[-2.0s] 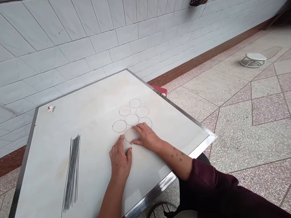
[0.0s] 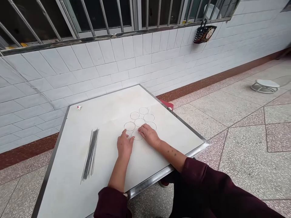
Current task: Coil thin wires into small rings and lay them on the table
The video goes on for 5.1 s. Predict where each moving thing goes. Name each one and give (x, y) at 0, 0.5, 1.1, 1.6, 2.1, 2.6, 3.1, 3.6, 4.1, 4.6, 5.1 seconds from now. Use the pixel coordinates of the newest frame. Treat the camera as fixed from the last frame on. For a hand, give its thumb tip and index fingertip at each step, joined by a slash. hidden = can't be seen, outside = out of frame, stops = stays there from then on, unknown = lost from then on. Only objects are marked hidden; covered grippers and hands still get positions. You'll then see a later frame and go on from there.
left hand: (132, 137)/(127, 131) (131, 136)/(128, 129) (132, 134)/(133, 132) (132, 133)/(134, 134) (133, 134)/(134, 135) (134, 134)/(135, 136) (134, 135)/(134, 136) (134, 136)/(134, 137) (135, 136)/(135, 138) (135, 136)/(135, 137) (135, 136)/(136, 136)
right hand: (140, 132)/(138, 132) (136, 130)/(135, 132) (138, 130)/(133, 131) (139, 131)/(133, 132) (138, 133)/(133, 134) (136, 132)/(133, 134) (137, 127)/(137, 131) stops

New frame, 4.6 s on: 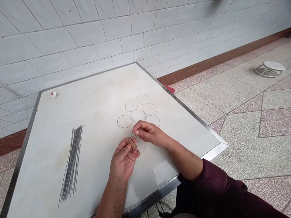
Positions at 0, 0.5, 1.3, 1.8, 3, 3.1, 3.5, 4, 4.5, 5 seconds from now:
thin wire ring: (138, 144) (139, 144) (139, 144) (137, 142) (123, 131) stops
left hand: (131, 144)/(132, 145) (132, 145)/(134, 145) (133, 146)/(135, 147) (129, 145)/(130, 143) (120, 141)/(120, 144) (121, 141)/(120, 144) (119, 139)/(120, 142) (121, 141)/(121, 143) (120, 140)/(121, 144) (119, 140)/(119, 142)
right hand: (136, 133)/(134, 133) (134, 136)/(133, 137) (134, 138)/(134, 135) (135, 131)/(137, 133) (131, 139)/(131, 142) (131, 139)/(132, 142) (131, 138)/(132, 142) (131, 138)/(133, 141) (131, 138)/(133, 142) (133, 135)/(132, 139)

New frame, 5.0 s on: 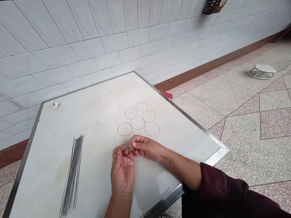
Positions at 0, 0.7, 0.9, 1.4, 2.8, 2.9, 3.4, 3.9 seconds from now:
thin wire ring: (124, 139) (133, 144) (134, 145) (135, 143) (140, 143) (140, 144) (139, 147) (149, 181)
left hand: (120, 149)/(120, 151) (124, 148)/(124, 149) (126, 147)/(125, 148) (126, 144)/(129, 144) (135, 142)/(135, 137) (134, 142)/(134, 137) (133, 141)/(135, 140) (138, 174)/(144, 176)
right hand: (133, 144)/(133, 147) (135, 134)/(134, 138) (136, 135)/(135, 138) (140, 138)/(140, 139) (140, 135)/(138, 133) (139, 135)/(138, 135) (136, 137)/(137, 139) (144, 178)/(139, 176)

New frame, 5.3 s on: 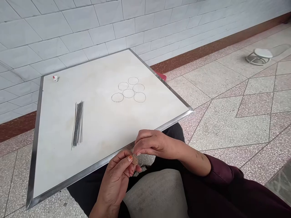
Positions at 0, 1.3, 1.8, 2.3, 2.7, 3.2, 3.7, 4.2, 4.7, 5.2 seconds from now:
thin wire ring: (143, 156) (141, 159) (142, 159) (129, 145) (124, 142) (123, 140) (122, 141) (122, 139) (122, 140) (120, 140)
left hand: (132, 155)/(134, 163) (131, 156)/(132, 163) (131, 159)/(132, 164) (120, 152)/(119, 153) (117, 153)/(115, 151) (118, 152)/(116, 151) (118, 152)/(116, 152) (120, 152)/(118, 151) (120, 152)/(118, 153) (119, 154)/(116, 157)
right hand: (138, 156)/(135, 156) (136, 156)/(131, 155) (136, 153)/(132, 156) (133, 152)/(131, 145) (123, 163)/(123, 158) (127, 158)/(123, 158) (127, 157)/(123, 156) (126, 158)/(124, 155) (127, 157)/(128, 153) (129, 156)/(128, 155)

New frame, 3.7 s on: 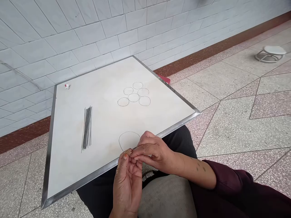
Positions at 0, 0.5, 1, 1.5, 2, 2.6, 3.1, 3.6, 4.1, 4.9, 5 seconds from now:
thin wire ring: (130, 143) (130, 141) (130, 142) (128, 141) (127, 141) (130, 140) (133, 145) (140, 152) (139, 152) (139, 155) (139, 156)
left hand: (126, 153)/(124, 153) (128, 153)/(127, 153) (128, 153)/(127, 154) (127, 156)/(125, 158) (126, 155)/(124, 155) (127, 155)/(126, 154) (126, 154)/(126, 156) (128, 157)/(129, 162) stops
right hand: (135, 158)/(132, 157) (135, 159)/(133, 155) (135, 158)/(136, 154) (137, 157)/(136, 156) (137, 155)/(135, 155) (137, 155)/(136, 154) (135, 167)/(135, 149) (140, 179)/(134, 138) (135, 175)/(134, 138) (135, 171)/(133, 141) (135, 171)/(133, 142)

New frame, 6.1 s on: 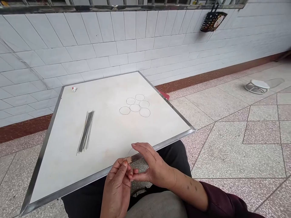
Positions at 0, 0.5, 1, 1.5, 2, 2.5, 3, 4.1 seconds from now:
thin wire ring: (137, 160) (144, 165) (146, 168) (145, 168) (143, 164) (140, 166) (141, 171) (142, 172)
left hand: (128, 162)/(128, 163) (132, 164)/(130, 162) (134, 163)/(132, 162) (138, 161)/(138, 161) (135, 157)/(134, 154) (135, 157)/(134, 153) (137, 159)/(137, 155) (139, 164)/(138, 158)
right hand: (130, 179)/(133, 147) (148, 199)/(138, 143) (144, 191)/(137, 150) (144, 161)/(139, 153) (143, 153)/(140, 152) (144, 157)/(136, 155) (141, 162)/(137, 160) (140, 164)/(138, 164)

